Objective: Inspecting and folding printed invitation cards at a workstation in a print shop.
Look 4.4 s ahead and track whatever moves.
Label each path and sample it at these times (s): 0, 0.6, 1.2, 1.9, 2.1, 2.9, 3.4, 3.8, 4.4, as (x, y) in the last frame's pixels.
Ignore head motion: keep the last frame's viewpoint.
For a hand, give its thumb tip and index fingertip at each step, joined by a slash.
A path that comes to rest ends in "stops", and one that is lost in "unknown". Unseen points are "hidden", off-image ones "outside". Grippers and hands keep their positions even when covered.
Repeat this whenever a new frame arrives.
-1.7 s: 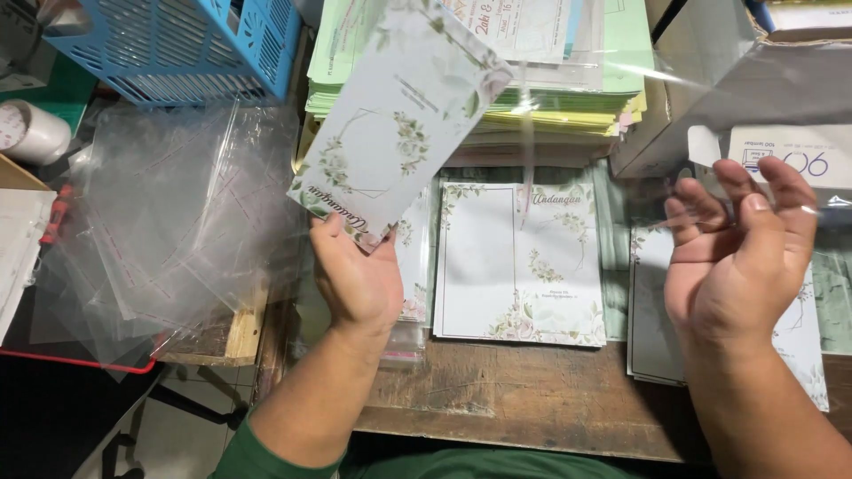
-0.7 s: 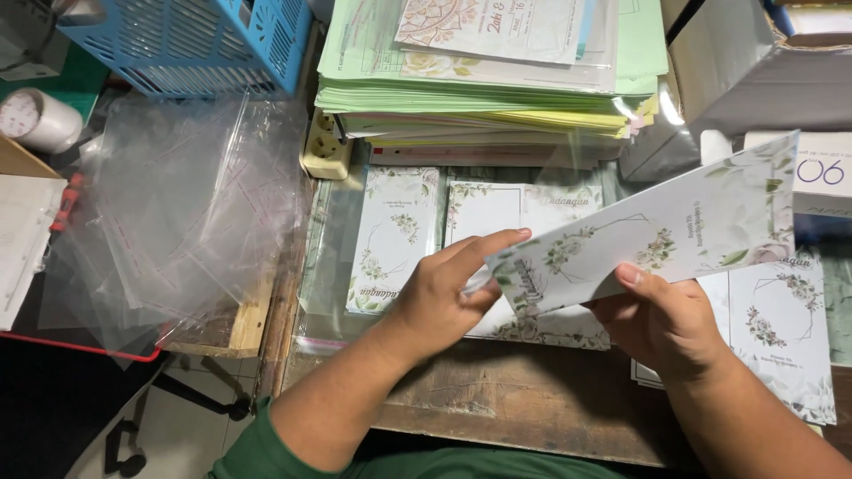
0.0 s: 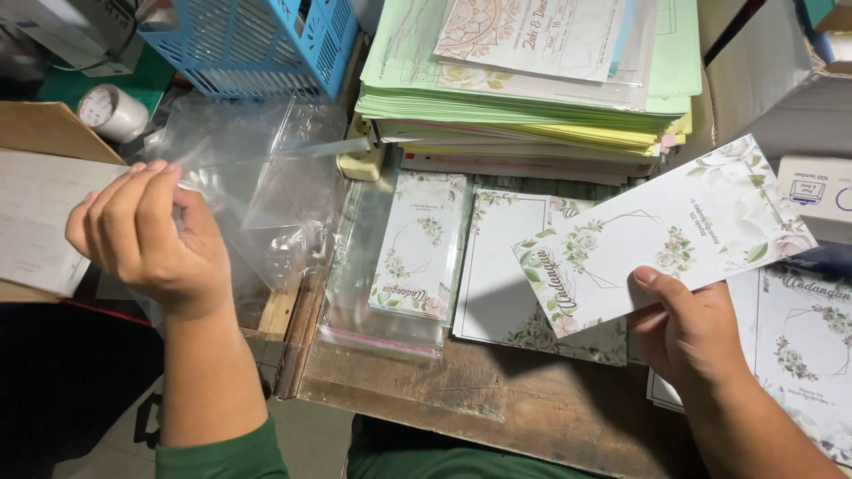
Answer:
floral invitation card: (662, 237) (658, 220) (604, 214) (520, 249) (514, 256) (517, 248) (514, 251) (516, 255) (570, 238)
clear plastic sleeve: (264, 206) (289, 163) stops
left hand: (149, 179)/(173, 173) (306, 213)/(244, 168) (517, 251)/(511, 254) (536, 325)/(536, 243) (523, 333)/(534, 202) (528, 320)/(526, 211) (531, 333)/(530, 220) (543, 331)/(533, 228) (529, 249)/(518, 225)
right hand: (643, 271)/(655, 230) (634, 258)/(640, 291) (713, 243)/(731, 204) (596, 284)/(597, 230) (589, 289)/(580, 238) (595, 282)/(598, 234) (577, 297)/(564, 265) (569, 299)/(559, 268) (645, 261)/(628, 255)

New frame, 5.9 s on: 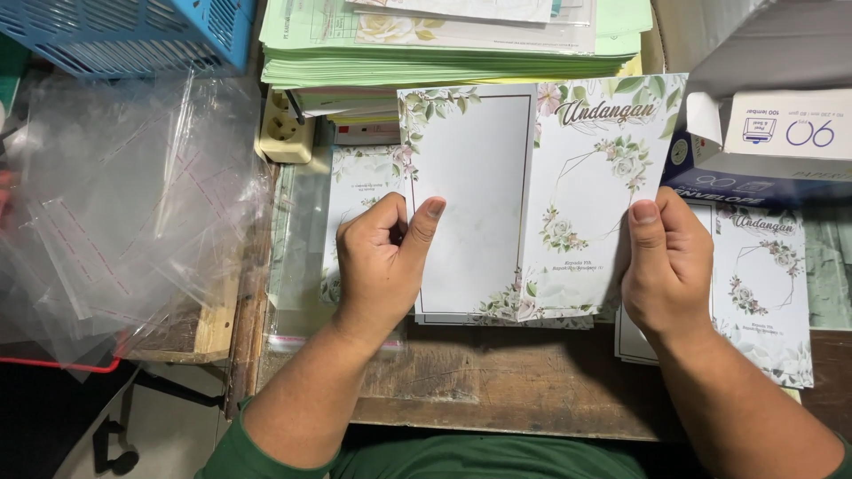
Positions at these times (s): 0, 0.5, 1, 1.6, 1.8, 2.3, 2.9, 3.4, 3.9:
floral invitation card: (530, 202) (532, 200) (532, 196) (562, 143) (514, 154) (541, 189) (534, 221) (522, 223) (519, 212)
left hand: (436, 207)/(395, 251) (436, 206)/(394, 251) (433, 206)/(393, 246) (488, 264)/(423, 301) (435, 214)/(425, 195) (458, 228)/(410, 240) (466, 237)/(408, 235) (474, 238)/(416, 240) (453, 218)/(392, 234)
right hand: (643, 205)/(649, 249) (650, 202)/(647, 247) (646, 199)/(645, 244) (625, 208)/(662, 163) (648, 222)/(666, 183) (612, 219)/(613, 191) (593, 225)/(603, 212) (572, 240)/(576, 208) (589, 221)/(592, 206)

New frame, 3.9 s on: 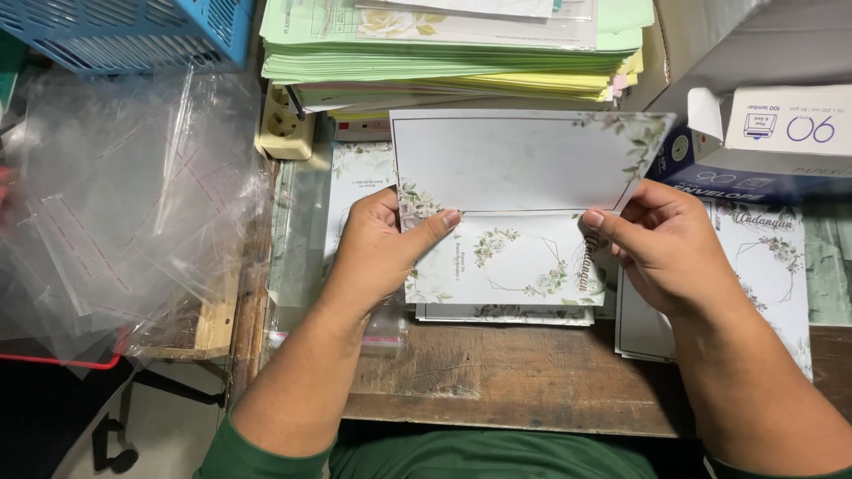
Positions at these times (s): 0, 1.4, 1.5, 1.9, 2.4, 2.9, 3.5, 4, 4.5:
floral invitation card: (519, 209) (504, 217) (506, 223) (477, 178) (533, 180) (523, 218) (513, 237) (499, 240) (499, 240)
left hand: (453, 215)/(392, 231) (471, 273)/(486, 285) (469, 269)/(483, 289) (436, 237)/(470, 237) (397, 280)/(406, 137) (451, 237)/(421, 159) (464, 269)/(440, 198) (502, 358)/(525, 291) (487, 333)/(515, 279)
right hand: (589, 217)/(592, 203) (535, 264)/(525, 222) (533, 263)/(524, 227) (577, 228)/(607, 159) (642, 186)/(680, 141) (603, 203)/(651, 139) (593, 214)/(584, 177) (554, 248)/(556, 212) (487, 179)/(496, 155)

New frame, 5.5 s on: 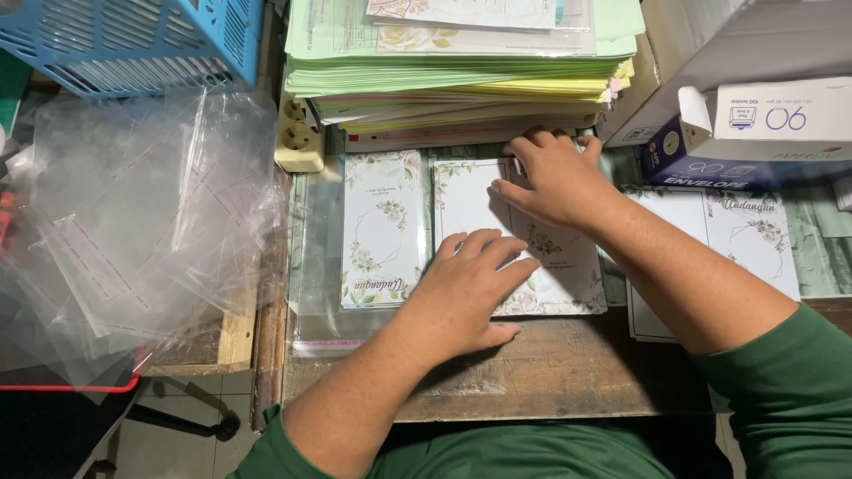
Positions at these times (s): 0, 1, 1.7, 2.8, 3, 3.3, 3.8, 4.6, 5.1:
stack of unfolded floral invitation cards: (516, 239) (517, 235) (600, 242) (566, 192) (565, 191) (567, 185) (574, 185) (575, 188) (567, 184)
left hand: (510, 328)/(532, 268) (509, 319)/(522, 274) (492, 246)/(484, 229) (484, 238)/(481, 204) (489, 236)/(480, 195) (485, 238)/(471, 194) (486, 240)/(479, 195) (490, 244)/(487, 200) (496, 241)/(488, 201)
right hand: (499, 182)/(509, 154) (515, 179)/(523, 159) (667, 245)/(677, 176) (606, 230)/(597, 186) (598, 231)/(584, 188) (594, 241)/(578, 201) (586, 239)/(580, 190) stops

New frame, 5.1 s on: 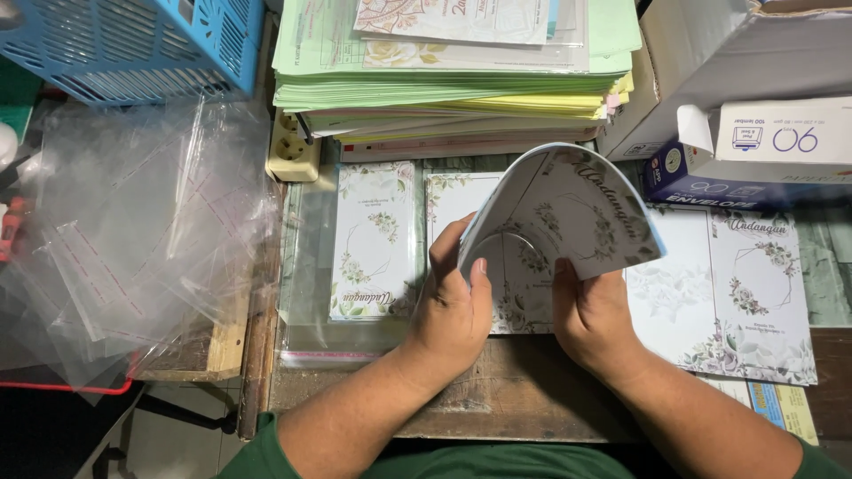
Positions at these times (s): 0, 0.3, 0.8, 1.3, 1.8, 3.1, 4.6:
stack of unfolded floral invitation cards: (552, 206) (574, 229) (562, 202) (575, 197) (524, 214) (512, 250) (509, 254)
left hand: (478, 263)/(469, 222) (475, 263)/(468, 227) (472, 262)/(477, 221) (472, 262)/(476, 224) (446, 248)/(412, 190) (452, 269)/(430, 211) (472, 251)/(423, 201)
right hand: (571, 265)/(570, 214) (579, 273)/(573, 232) (578, 281)/(588, 231) (569, 265)/(584, 202) (608, 247)/(631, 188) (578, 273)/(582, 227) (566, 257)/(583, 209)

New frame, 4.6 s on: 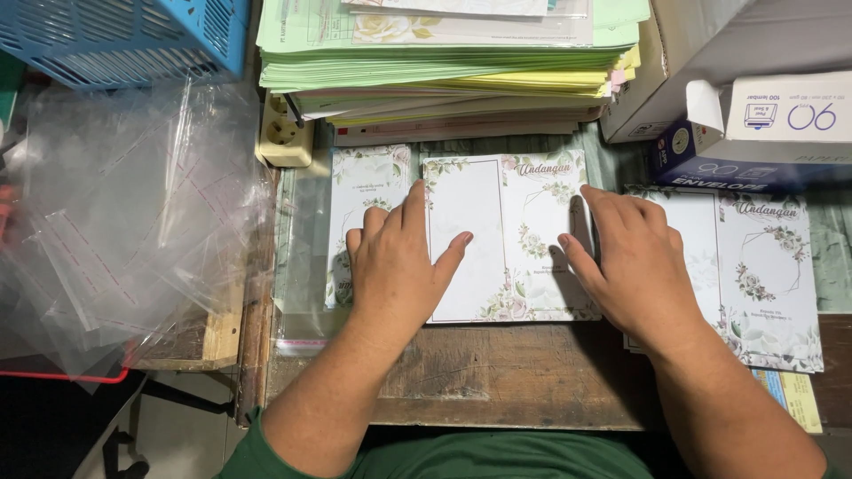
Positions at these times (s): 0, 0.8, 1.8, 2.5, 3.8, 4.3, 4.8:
floral invitation card: (366, 206) (366, 206) (571, 231) (590, 184) (576, 208) (581, 198) (562, 201)
clear plastic sleeve: (359, 216) (359, 216) (558, 230) (541, 164) (556, 196) (541, 179) (536, 187)
left hand: (469, 236)/(418, 185) (441, 230)/(410, 184) (543, 304)/(545, 306) (417, 217)/(418, 194) (448, 232)/(459, 216) (435, 217)/(442, 210) (447, 244)/(452, 219)
right hand: (567, 242)/(585, 191) (553, 246)/(578, 192) (703, 230)/(590, 194) (662, 211)/(676, 176) (654, 209)/(669, 196) (667, 202)/(687, 177) (653, 204)/(673, 193)

